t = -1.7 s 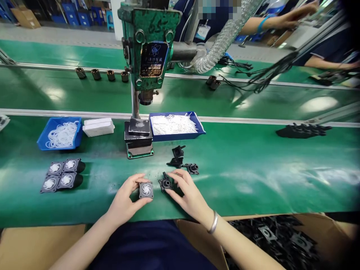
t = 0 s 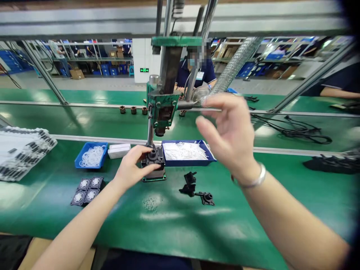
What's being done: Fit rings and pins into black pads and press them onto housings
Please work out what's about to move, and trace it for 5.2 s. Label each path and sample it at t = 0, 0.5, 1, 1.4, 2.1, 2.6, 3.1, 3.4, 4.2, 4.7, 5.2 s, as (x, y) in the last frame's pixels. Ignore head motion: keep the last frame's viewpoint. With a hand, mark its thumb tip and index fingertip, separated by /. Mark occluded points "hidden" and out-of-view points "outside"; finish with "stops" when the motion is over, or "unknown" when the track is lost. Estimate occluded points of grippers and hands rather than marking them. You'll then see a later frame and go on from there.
black housing with white impeller: (153, 159) (154, 147) (154, 148) (169, 163) (295, 164) (310, 162) (325, 161) (325, 161) hidden hidden hidden
black housing with white impeller: (92, 196) (92, 196) (92, 196) (92, 196) hidden hidden hidden hidden (95, 196) (97, 204) (162, 221)
black plastic pad with nozzle: (154, 154) (156, 143) (156, 143) (176, 157) (300, 159) (314, 158) (327, 157) (327, 157) hidden hidden hidden
black plastic pad with nozzle: (206, 198) (206, 198) (206, 198) (206, 198) (206, 198) (206, 198) (206, 198) (206, 198) (183, 215) (182, 215) (181, 211)
press lever with red knob: (201, 49) (228, 58) (244, 64) (195, 88) stops
left hand: (158, 167)/(153, 153) (162, 150)/(156, 140) (160, 149)/(155, 140) (175, 164)/(171, 152) unknown

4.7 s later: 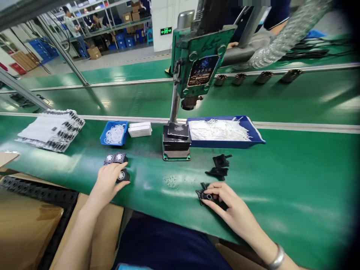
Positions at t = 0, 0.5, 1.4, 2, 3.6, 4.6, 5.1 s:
black housing with white impeller: (122, 175) (187, 195) (180, 194) (183, 189) (183, 125) outside outside
black plastic pad with nozzle: (208, 196) (207, 192) (186, 195) (184, 184) (182, 117) outside outside
press lever with red knob: (253, 22) (253, 22) (253, 22) (253, 22) outside outside outside
left hand: (129, 177)/(129, 164) (190, 208)/(186, 181) (190, 208)/(186, 182) (187, 195)/(186, 177) (187, 127)/(179, 116) (279, 220)/(322, 225) unknown
right hand: (206, 200)/(205, 194) (204, 193)/(204, 190) (185, 202)/(187, 197) (196, 191)/(197, 176) unknown

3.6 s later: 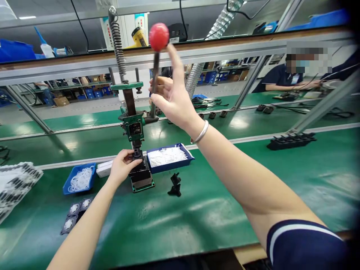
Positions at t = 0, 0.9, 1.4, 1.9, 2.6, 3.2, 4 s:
black housing with white impeller: (137, 160) (239, 160) (274, 148) (276, 144) hidden hidden hidden
black housing with white impeller: (85, 205) (85, 205) (85, 205) (85, 205) (85, 205) (133, 211) (147, 225)
black plastic pad with nozzle: (137, 154) (241, 156) (275, 143) (277, 140) hidden hidden hidden
black plastic pad with nozzle: (175, 179) (175, 179) (175, 179) (175, 179) (176, 181) (169, 203) (150, 220)
press lever with red knob: (156, 73) (152, 94) stops
left hand: (142, 161)/(136, 154) (213, 216)/(226, 208) unknown
right hand: (155, 93)/(163, 58) (234, 158)/(241, 158) (276, 143)/(284, 143) (261, 144)/(268, 144) (176, 182)/(175, 176) (169, 204)/(169, 201) (150, 224)/(149, 219)

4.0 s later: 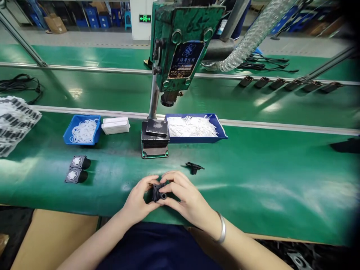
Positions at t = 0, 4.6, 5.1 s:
black housing with white impeller: (155, 194) outside outside
black plastic pad with nozzle: (161, 194) outside outside
right hand: (161, 199)/(160, 194) (354, 133)/outside (199, 177)/(193, 169)

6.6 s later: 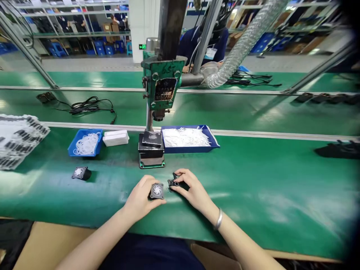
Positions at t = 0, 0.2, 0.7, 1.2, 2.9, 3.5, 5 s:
black housing with white impeller: (157, 191) (159, 191) (153, 196) (154, 197) (149, 131) (161, 144) (357, 142)
black plastic pad with nozzle: (174, 183) (175, 184) (160, 203) (161, 201) (149, 127) (159, 137) outside
press lever with red knob: (206, 34) (206, 34) (206, 34) (206, 34) hidden (202, 3) (202, 3)
left hand: (164, 201)/(160, 183) (162, 201)/(160, 183) (162, 204)/(157, 183) (160, 204)/(157, 185) (157, 134)/(151, 125) (164, 145)/(161, 135) unknown
right hand: (172, 186)/(175, 184) (173, 184)/(177, 183) (157, 200)/(160, 193) (156, 201)/(159, 194) unknown

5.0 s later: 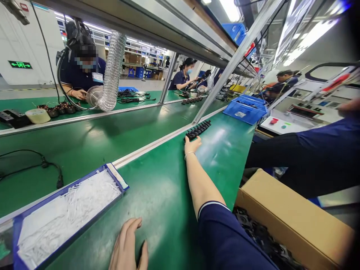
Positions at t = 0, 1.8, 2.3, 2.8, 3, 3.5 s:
black plastic pad with nozzle: hidden hidden hidden (260, 266) outside outside
right hand: (186, 135)/(190, 133) (208, 240)/(208, 234) (216, 241)/(217, 232) (254, 267)/(240, 245) outside outside

